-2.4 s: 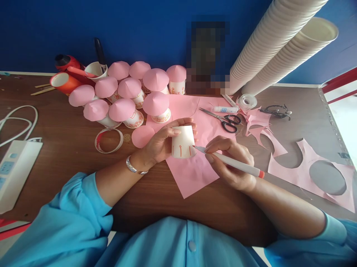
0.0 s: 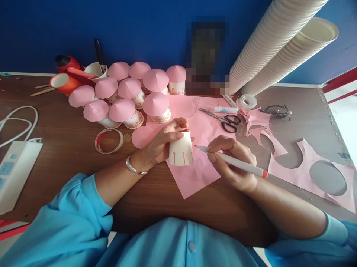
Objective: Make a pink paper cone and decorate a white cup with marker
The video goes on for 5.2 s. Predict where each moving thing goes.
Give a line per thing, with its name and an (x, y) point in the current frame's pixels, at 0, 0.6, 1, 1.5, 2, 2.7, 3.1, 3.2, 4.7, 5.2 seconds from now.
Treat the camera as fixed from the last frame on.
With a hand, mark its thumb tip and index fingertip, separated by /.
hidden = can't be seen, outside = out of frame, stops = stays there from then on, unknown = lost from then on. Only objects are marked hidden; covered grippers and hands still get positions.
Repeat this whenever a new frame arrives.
white paper cup with red marks: (181, 149) (186, 144) (186, 145) (186, 145) (187, 145) (186, 145) (182, 146) (182, 146) (180, 149) (180, 149)
white marker with red end: (232, 161) (234, 162) (231, 165) (228, 165) (227, 164) (233, 163) (232, 162) (231, 161) (221, 167) (221, 167)
left hand: (184, 135)/(186, 125) (181, 131)/(189, 117) (181, 131)/(189, 117) (182, 132)/(189, 118) (184, 133)/(191, 118) (181, 132)/(189, 117) (176, 131)/(189, 117) (176, 131)/(188, 118) (184, 138)/(184, 127) (185, 138)/(185, 128)
right hand: (208, 153)/(209, 157) (209, 155)/(211, 156) (206, 157)/(207, 161) (204, 156)/(206, 161) (204, 155)/(205, 160) (209, 155)/(209, 158) (208, 154)/(210, 158) (208, 155)/(210, 158) (200, 161)/(201, 164) (199, 161)/(200, 163)

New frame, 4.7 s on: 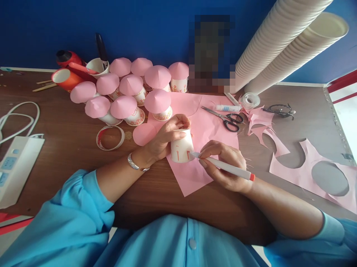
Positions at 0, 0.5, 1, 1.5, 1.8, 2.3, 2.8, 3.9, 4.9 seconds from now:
white paper cup with red marks: (182, 147) (182, 147) (182, 147) (182, 147) (182, 147) (191, 141) (188, 142) (186, 144) (185, 144)
white marker with red end: (223, 165) (223, 165) (221, 165) (222, 165) (222, 165) (234, 159) (233, 157) (227, 160) (231, 160)
left hand: (186, 135)/(186, 124) (187, 136)/(187, 125) (187, 136)/(187, 125) (187, 137)/(187, 125) (187, 136)/(187, 125) (188, 131)/(188, 115) (183, 131)/(189, 117) stops
right hand: (202, 159)/(202, 161) (201, 159)/(201, 161) (200, 159)/(200, 161) (201, 157)/(201, 161) (201, 158)/(201, 162) (210, 154)/(212, 154) (209, 151)/(210, 152) (205, 153)/(205, 158) (208, 154)/(209, 157)

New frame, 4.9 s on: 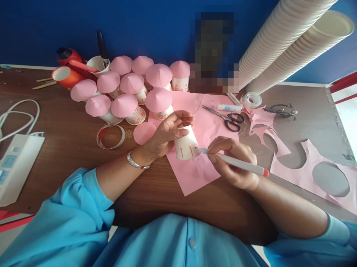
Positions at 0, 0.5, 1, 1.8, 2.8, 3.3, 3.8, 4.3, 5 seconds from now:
white paper cup with red marks: (186, 143) (183, 144) (177, 141) (193, 140) (188, 134) stops
white marker with red end: (233, 160) (234, 158) (238, 147) (217, 144) (225, 164) stops
left hand: (189, 132)/(189, 117) (183, 134)/(185, 119) (175, 128)/(181, 115) (193, 135)/(201, 126) (186, 128)/(196, 120) stops
right hand: (209, 153)/(210, 157) (210, 154)/(211, 154) (223, 144)/(215, 134) (195, 155)/(204, 130) (209, 156)/(207, 157) stops

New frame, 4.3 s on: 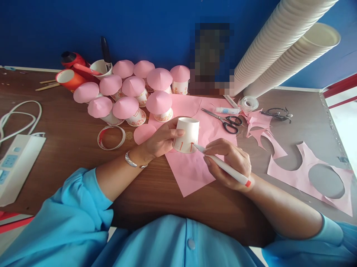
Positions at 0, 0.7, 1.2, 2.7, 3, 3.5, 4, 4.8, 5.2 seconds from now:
white marker with red end: (221, 164) (221, 163) (223, 165) (219, 165) (219, 165) (219, 165) (227, 164) (211, 143) (214, 137)
left hand: (185, 131)/(196, 123) (186, 130)/(195, 123) (186, 130)/(193, 120) (192, 133)/(195, 123) (192, 132)/(194, 123) (190, 131)/(195, 123) (190, 132)/(194, 122) (193, 141)/(196, 126) (190, 135)/(191, 121)
right hand: (206, 156)/(204, 156) (206, 156)/(204, 157) (208, 158)/(205, 158) (204, 157)/(202, 158) (204, 157)/(202, 157) (205, 156)/(202, 157) (209, 159)/(206, 154) (189, 158)/(200, 131) (195, 148)/(203, 127)

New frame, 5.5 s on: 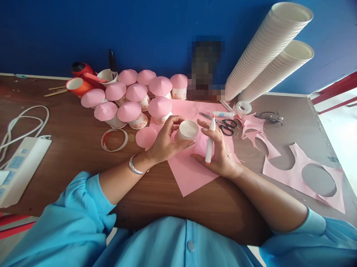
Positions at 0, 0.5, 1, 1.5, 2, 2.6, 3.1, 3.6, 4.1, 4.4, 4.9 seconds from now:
white paper cup with red marks: (187, 134) (193, 142) (196, 139) (199, 137) (199, 138) (195, 141) (195, 140) (199, 141) (196, 142) (193, 144) (202, 141)
white marker with red end: (211, 139) (212, 141) (215, 136) (219, 132) (219, 132) (220, 136) (210, 137) (221, 134) (214, 139) (209, 140) (226, 137)
left hand: (195, 144)/(186, 123) (181, 128)/(179, 122) (184, 132)/(191, 129) (182, 131)/(189, 126) (188, 131)/(184, 124) (190, 127)/(186, 123) (189, 130)/(188, 129) (188, 129)/(186, 128) (188, 127)/(183, 125) (189, 129)/(185, 127) (179, 132)/(187, 129)
right hand: (192, 153)/(200, 129) (194, 152)/(199, 131) (199, 147)/(203, 127) (200, 145)/(208, 123) (201, 144)/(208, 121) (203, 147)/(207, 123) (194, 151)/(198, 126) (205, 141)/(208, 121) (198, 149)/(200, 126) (194, 153)/(194, 131) (208, 144)/(210, 121)

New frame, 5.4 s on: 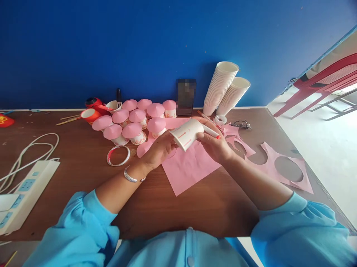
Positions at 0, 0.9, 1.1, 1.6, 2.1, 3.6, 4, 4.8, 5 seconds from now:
white paper cup with red marks: (187, 134) (181, 140) (179, 137) (181, 137) (182, 139) (179, 134) stops
white marker with red end: (209, 131) (195, 129) (208, 120) (207, 132) (201, 143) (209, 128) (194, 132) (196, 130) (197, 130)
left hand: (179, 133)/(186, 132) (183, 135)/(192, 135) (178, 130)/(186, 130) (183, 136)/(185, 132) (188, 138)/(186, 134) (178, 131)/(184, 129) (180, 132)/(184, 131) (179, 131)/(183, 129) (176, 129)/(185, 127)
right hand: (197, 132)/(191, 121) (188, 141)/(179, 123) (200, 119)/(195, 113) (196, 134)/(194, 128) (190, 139)/(189, 138) (201, 130)/(196, 127) (181, 148)/(182, 125) (183, 146)/(186, 125) (184, 146)/(187, 124)

